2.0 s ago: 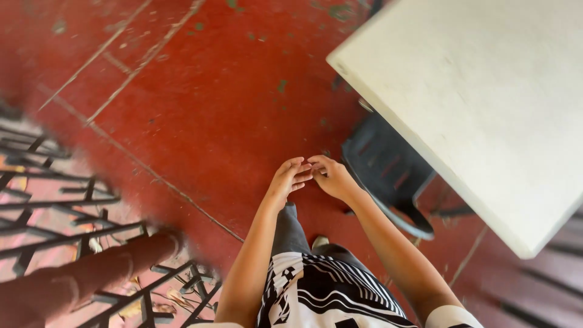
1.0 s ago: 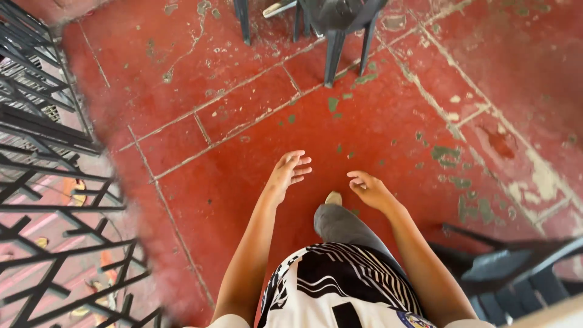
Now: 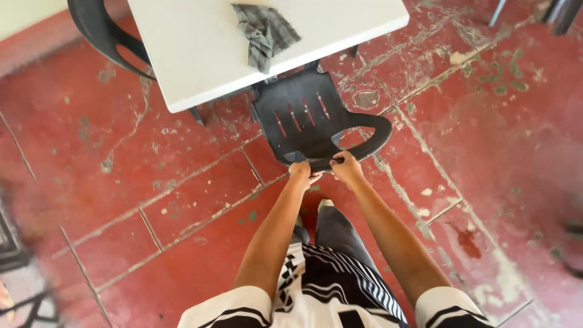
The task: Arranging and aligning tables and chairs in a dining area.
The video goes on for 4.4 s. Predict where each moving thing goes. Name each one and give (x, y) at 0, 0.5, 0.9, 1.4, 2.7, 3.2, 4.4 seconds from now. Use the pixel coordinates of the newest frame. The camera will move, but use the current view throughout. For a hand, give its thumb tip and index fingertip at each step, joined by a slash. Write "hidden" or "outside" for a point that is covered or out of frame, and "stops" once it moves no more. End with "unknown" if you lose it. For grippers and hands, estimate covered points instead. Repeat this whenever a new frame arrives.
yellow dry leaf: hidden hidden (129, 44) (129, 44) (129, 44) (118, 47) (77, 25)
left hand: (307, 163)/(313, 162) (255, 168)/(261, 170) (93, 163)/(111, 159) outside/(7, 99) (77, 50)/(83, 54) (63, 57)/(64, 54) (61, 9)/(64, 9)
right hand: (332, 162)/(339, 157) (283, 147)/(284, 132) (140, 170)/(143, 159) (79, 109)/(86, 104) (118, 45)/(124, 44) (116, 53)/(121, 44) (72, 1)/(74, 3)

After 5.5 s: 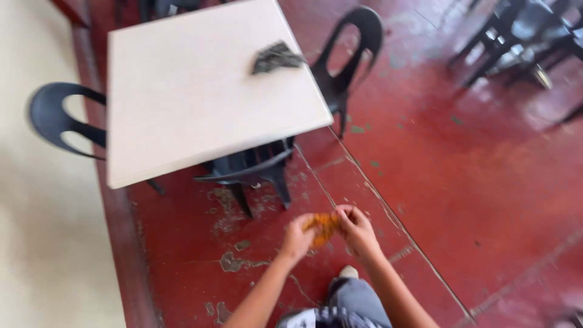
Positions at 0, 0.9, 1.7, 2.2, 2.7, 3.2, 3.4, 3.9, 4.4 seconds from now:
yellow dry leaf: (322, 228) (447, 44) outside outside outside outside outside outside outside
left hand: (322, 230)/(322, 222) (439, 50)/(435, 50) outside outside outside outside outside outside outside
right hand: (342, 212)/(338, 210) (456, 51)/(454, 50) outside outside outside outside outside outside outside

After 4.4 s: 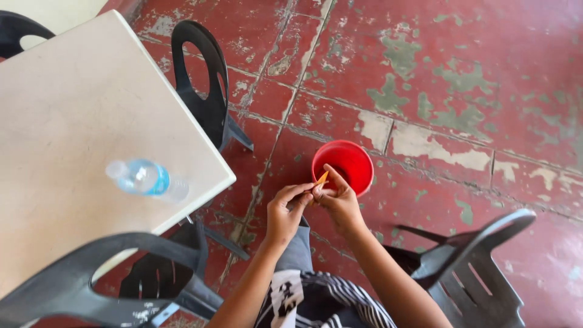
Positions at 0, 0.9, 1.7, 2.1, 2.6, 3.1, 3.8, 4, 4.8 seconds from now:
yellow dry leaf: (321, 181) (294, 19) outside outside outside outside outside outside outside
left hand: (310, 195)/(310, 184) (289, 17)/(290, 15) outside outside outside outside outside outside outside
right hand: (318, 191)/(325, 167) (299, 18)/(302, 12) outside outside outside outside outside outside outside

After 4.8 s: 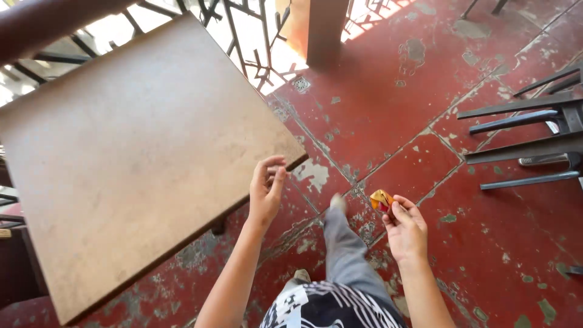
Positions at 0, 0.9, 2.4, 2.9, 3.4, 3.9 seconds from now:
yellow dry leaf: (381, 200) outside hidden hidden hidden hidden
left hand: (283, 170)/(282, 159) (243, 6)/(243, 3) outside/(256, 6) (337, 100)/(329, 112) (375, 212)/(367, 219) outside
right hand: (397, 204)/(398, 198) outside outside (294, 78)/(289, 87) (325, 190)/(324, 198) outside

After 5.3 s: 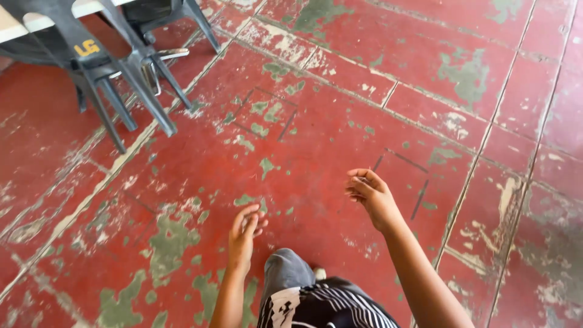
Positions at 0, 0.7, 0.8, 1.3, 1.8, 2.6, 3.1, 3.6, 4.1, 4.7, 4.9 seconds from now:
black plastic chair with yellow LG mark: (91, 56) (91, 56) (91, 56) (91, 56) (91, 56) (91, 56) (91, 56) (91, 56) (91, 56) (104, 66) (107, 71)
left hand: (254, 217)/(257, 208) outside outside outside outside outside outside outside outside outside outside
right hand: (356, 181)/(352, 177) (360, 34)/(357, 35) (365, 27)/(362, 29) outside outside outside outside outside outside outside outside

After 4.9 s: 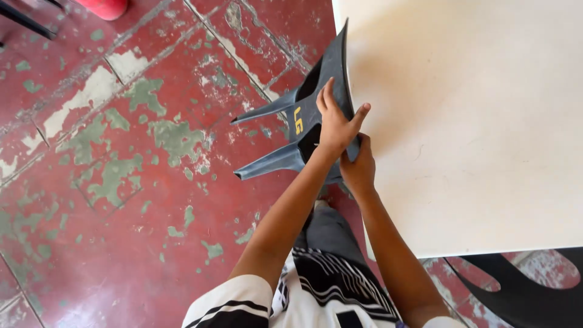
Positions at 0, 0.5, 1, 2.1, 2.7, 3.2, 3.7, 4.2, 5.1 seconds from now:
black plastic chair with yellow LG mark: (312, 118) (275, 123) (269, 121) (315, 138) (316, 103) stops
left hand: (368, 105)/(330, 78) (232, 95)/(230, 87) (223, 114)/(229, 94) (247, 103)/(242, 82) outside outside outside outside outside
right hand: (340, 150)/(355, 134) (235, 154)/(234, 125) (227, 164)/(229, 136) (251, 170)/(262, 143) (189, 39)/(194, 25) outside outside outside outside

